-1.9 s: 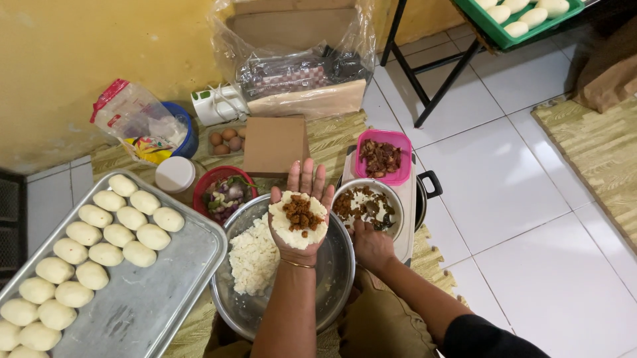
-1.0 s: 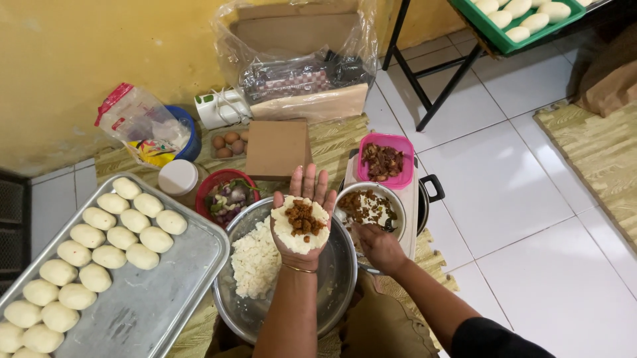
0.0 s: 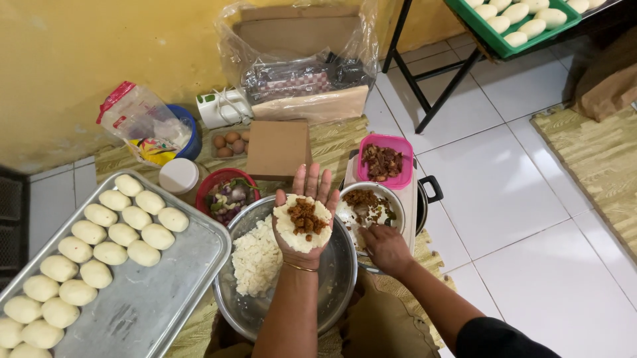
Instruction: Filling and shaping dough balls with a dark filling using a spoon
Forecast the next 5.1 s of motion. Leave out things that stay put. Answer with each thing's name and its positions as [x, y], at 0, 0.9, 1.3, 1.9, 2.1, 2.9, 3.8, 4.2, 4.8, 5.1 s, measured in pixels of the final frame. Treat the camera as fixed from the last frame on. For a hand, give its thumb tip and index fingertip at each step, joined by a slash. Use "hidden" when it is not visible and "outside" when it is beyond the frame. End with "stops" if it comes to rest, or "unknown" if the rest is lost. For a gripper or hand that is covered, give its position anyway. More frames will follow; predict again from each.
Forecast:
pale dough piece with dark filling: [303, 223] [276, 241] [248, 253] [246, 253] [254, 257] [253, 250] [259, 246] [251, 245] [273, 236] [292, 226]
left hand: [279, 192]/[301, 166] [241, 205]/[265, 172] [211, 215]/[235, 179] [211, 216]/[234, 180] [215, 220]/[240, 184] [223, 211]/[250, 174] [231, 205]/[259, 172] [213, 210]/[238, 173] [234, 205]/[260, 168] [259, 198]/[283, 166]
right hand: [366, 247]/[360, 232] [300, 271]/[298, 246] [245, 268]/[231, 259] [241, 271]/[240, 254] [251, 257]/[228, 254] [248, 278]/[227, 248] [245, 251]/[235, 239] [253, 261]/[238, 234] [319, 197]/[292, 186] [360, 203]/[354, 200]

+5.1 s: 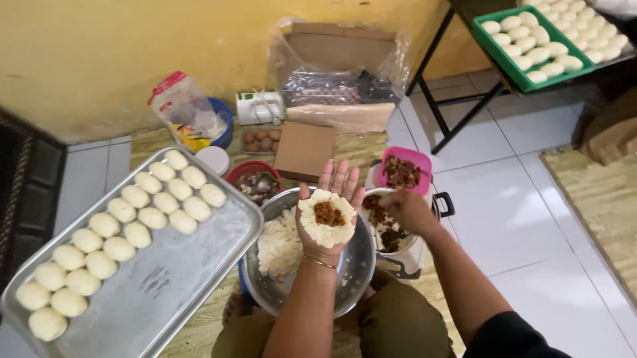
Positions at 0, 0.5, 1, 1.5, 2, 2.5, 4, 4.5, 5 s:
pale dough piece with dark filling: [327, 218] [341, 216] [342, 219] [341, 220] [338, 219] [334, 220] [334, 222] [333, 222] [338, 220]
metal spoon: hidden hidden hidden [377, 242] [377, 242] hidden [409, 225] [411, 219] [440, 211]
left hand: [301, 186]/[329, 161] [318, 184]/[345, 162] [320, 187]/[347, 166] [320, 187]/[347, 166] [318, 187]/[343, 166] [315, 188]/[340, 166] [315, 190]/[340, 167] [313, 189]/[338, 168] [318, 190]/[343, 170]
right hand: [387, 211]/[381, 208] [381, 243]/[373, 236] [395, 219]/[394, 217] [385, 234]/[383, 230] [378, 241]/[379, 236] [379, 243]/[387, 216] [417, 212]/[412, 216] [427, 214]/[418, 211] [462, 210]/[451, 207]

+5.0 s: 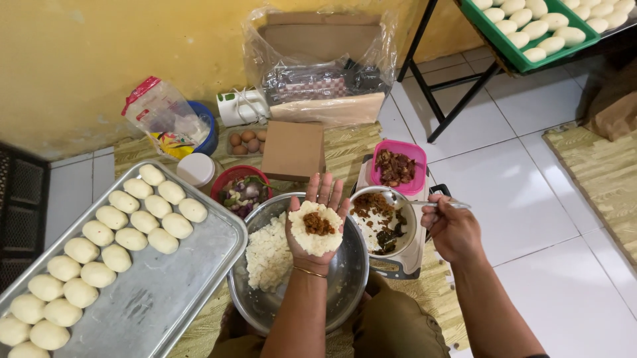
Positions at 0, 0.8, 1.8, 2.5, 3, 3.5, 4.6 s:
pale dough piece with dark filling: [317, 228] [319, 225] [313, 229] [288, 243] [253, 254] [248, 252] [250, 250]
metal spoon: [422, 203] [349, 226] [399, 198] [373, 232] hidden hidden hidden
left hand: [292, 199]/[315, 175] [294, 193]/[316, 166] [285, 195]/[308, 166] [257, 205]/[281, 175] [215, 218]/[239, 182] [210, 218]/[236, 180] [218, 214]/[241, 177]
right hand: [444, 199]/[433, 198] [383, 258]/[367, 250] [432, 204]/[419, 201] [380, 235]/[372, 229] [297, 237]/[275, 237] [258, 274]/[229, 240] [245, 263]/[224, 250]

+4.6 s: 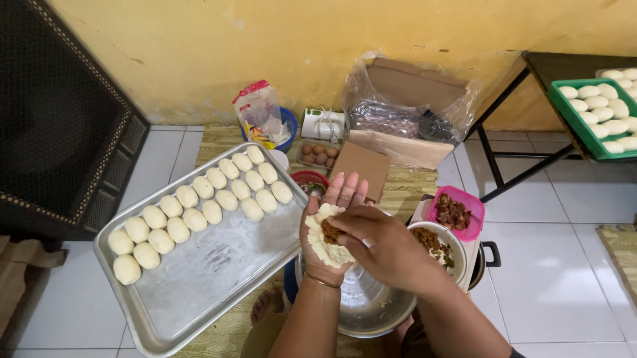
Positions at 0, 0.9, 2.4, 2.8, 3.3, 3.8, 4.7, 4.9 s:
left hand: [313, 197]/[341, 173] [301, 197]/[334, 172] [316, 204]/[338, 181] [316, 207]/[335, 185] [309, 201]/[325, 175] stops
right hand: [343, 238]/[329, 223] [355, 223]/[340, 205] [349, 229]/[331, 218] [337, 231]/[329, 230] [328, 261]/[326, 215] [321, 261]/[330, 213] [331, 230]/[328, 221] [338, 266]/[334, 216]

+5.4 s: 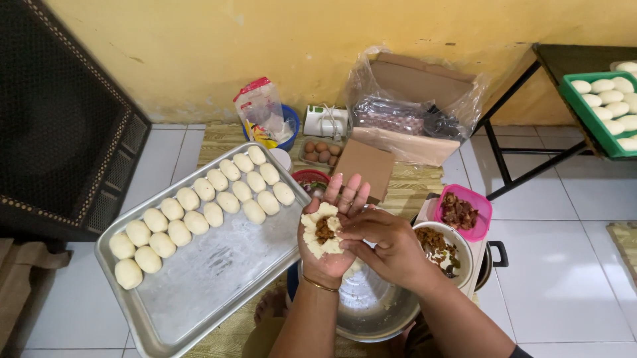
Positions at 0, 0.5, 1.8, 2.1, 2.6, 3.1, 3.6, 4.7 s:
pale dough piece with dark filling: [323, 231] [327, 232] [328, 229] [338, 236] [346, 239] [336, 234] [335, 234] [341, 242]
left hand: [315, 200]/[337, 175] [319, 200]/[341, 174] [316, 202]/[339, 179] [322, 199]/[348, 174] [330, 198]/[355, 177] [325, 198]/[355, 175] [323, 197]/[355, 175] [320, 197]/[359, 180]
right hand: [343, 243]/[338, 234] [343, 243]/[338, 222] [338, 237]/[336, 230] [362, 216]/[352, 204] [360, 230]/[341, 215] [344, 243]/[339, 228] [346, 245]/[339, 234] [337, 238]/[333, 231]

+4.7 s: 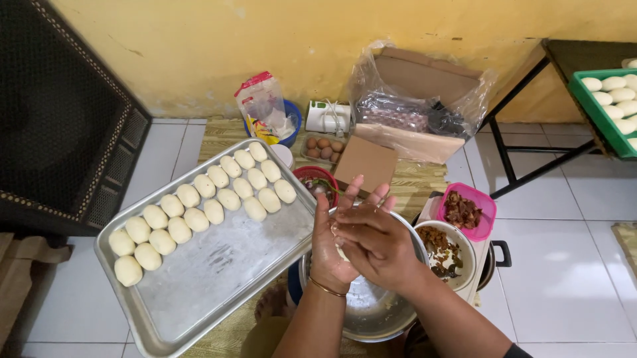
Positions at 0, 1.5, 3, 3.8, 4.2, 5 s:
pale dough piece with dark filling: [342, 242] [327, 235] [337, 224] [347, 235] [340, 235] [329, 237]
left hand: [322, 195]/[361, 178] [314, 213]/[320, 184] [324, 204]/[332, 179] unknown
right hand: [338, 238]/[335, 231] [348, 246]/[345, 222] [338, 252]/[341, 206] [341, 229]/[341, 209] [349, 229]/[343, 213] [353, 249]/[349, 241]

